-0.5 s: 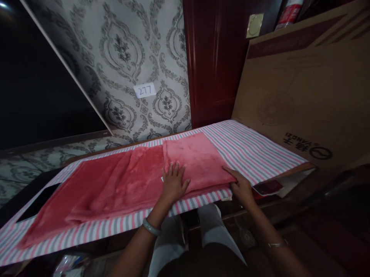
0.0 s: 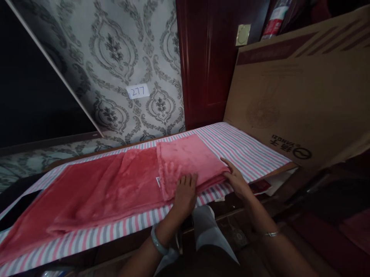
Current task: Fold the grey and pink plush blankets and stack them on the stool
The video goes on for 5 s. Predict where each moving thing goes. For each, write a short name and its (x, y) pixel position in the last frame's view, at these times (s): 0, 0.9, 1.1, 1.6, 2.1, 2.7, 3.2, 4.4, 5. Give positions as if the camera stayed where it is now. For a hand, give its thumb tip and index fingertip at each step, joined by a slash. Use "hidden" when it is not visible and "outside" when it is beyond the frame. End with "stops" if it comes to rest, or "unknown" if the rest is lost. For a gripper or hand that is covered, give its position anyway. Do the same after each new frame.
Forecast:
pink plush blanket: (136, 178) (140, 182) (147, 178) (168, 177) (163, 177) (155, 177) (156, 177) (159, 176) (158, 172)
left hand: (194, 190)/(196, 175) (167, 200)/(176, 186) (173, 195)/(181, 179) (211, 188)/(211, 176) (206, 184)/(211, 174) (211, 187)/(215, 181) (200, 172)/(195, 167) unknown
right hand: (222, 173)/(221, 158) (195, 148)/(196, 140) (200, 138)/(197, 129) unknown

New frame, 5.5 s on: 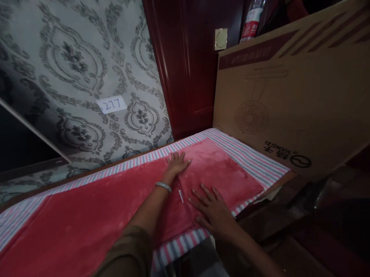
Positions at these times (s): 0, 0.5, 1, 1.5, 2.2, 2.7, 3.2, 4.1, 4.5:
left hand: (191, 162)/(184, 154) (199, 185)/(190, 168) (202, 187)/(189, 168) (201, 188)/(188, 168) (213, 167)/(207, 157) (191, 168)/(180, 160) (194, 156)/(187, 150) (214, 182)/(201, 165) (217, 197)/(204, 179)
right hand: (196, 219)/(188, 201) (217, 179)/(217, 167) (215, 162)/(214, 154) (210, 161)/(211, 153) (213, 160)/(209, 154) (212, 160)/(209, 154) (199, 151)/(199, 145) (219, 161)/(218, 155) (221, 169)/(221, 159)

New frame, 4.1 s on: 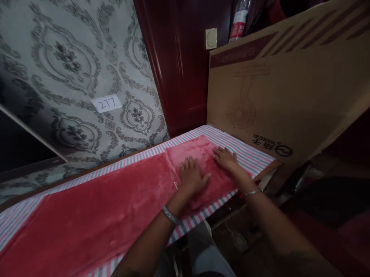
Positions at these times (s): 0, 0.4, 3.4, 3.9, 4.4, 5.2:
pink plush blanket: (139, 192) (139, 192) (165, 187) (163, 188) (161, 191) (174, 184)
left hand: (207, 172)/(195, 159) (210, 186)/(198, 171) outside outside (33, 224)/(39, 223) (126, 238)/(131, 212)
right hand: (212, 154)/(211, 149) (214, 161)/(214, 152) unknown

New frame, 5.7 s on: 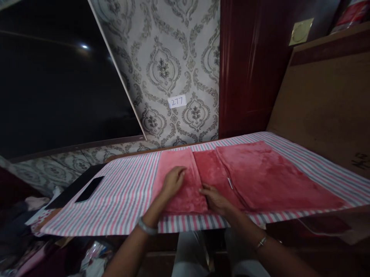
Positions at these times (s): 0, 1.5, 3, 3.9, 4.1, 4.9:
left hand: (183, 173)/(187, 169) (208, 149)/(207, 148) (176, 169)/(171, 175) (175, 191)/(163, 175) (174, 188)/(161, 176) (177, 191)/(161, 177)
right hand: (198, 193)/(196, 188) (223, 200)/(219, 187) (228, 199)/(225, 190) (227, 198)/(222, 188) (227, 200)/(223, 189) (200, 185)/(201, 167)

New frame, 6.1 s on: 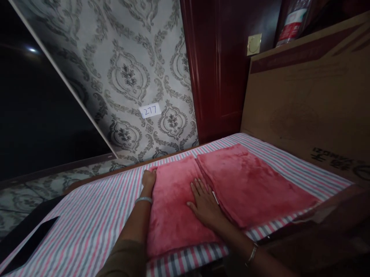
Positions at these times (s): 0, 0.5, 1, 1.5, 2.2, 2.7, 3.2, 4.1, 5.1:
left hand: (154, 170)/(150, 170) (191, 169)/(192, 161) (192, 168)/(192, 161) (204, 170)/(203, 161) (216, 177)/(213, 167) (215, 176)/(208, 166) (193, 172)/(189, 163) (153, 190)/(147, 184) (145, 217)/(145, 205)
right hand: (187, 202)/(191, 185) (187, 202)/(191, 184) (189, 221)/(192, 197) (219, 195)/(215, 180) (220, 205)/(217, 189) (221, 205)/(217, 190) (208, 214)/(205, 193) (200, 229)/(198, 206) (178, 258)/(174, 216)

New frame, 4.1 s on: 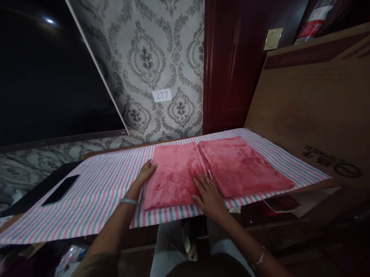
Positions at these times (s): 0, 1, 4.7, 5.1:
left hand: (158, 164)/(153, 159) (151, 179)/(151, 171) (160, 207)/(149, 186) (162, 207)/(151, 186)
right hand: (194, 194)/(194, 179) (174, 210)/(174, 182) (198, 162)/(197, 156) (202, 169)/(199, 166)

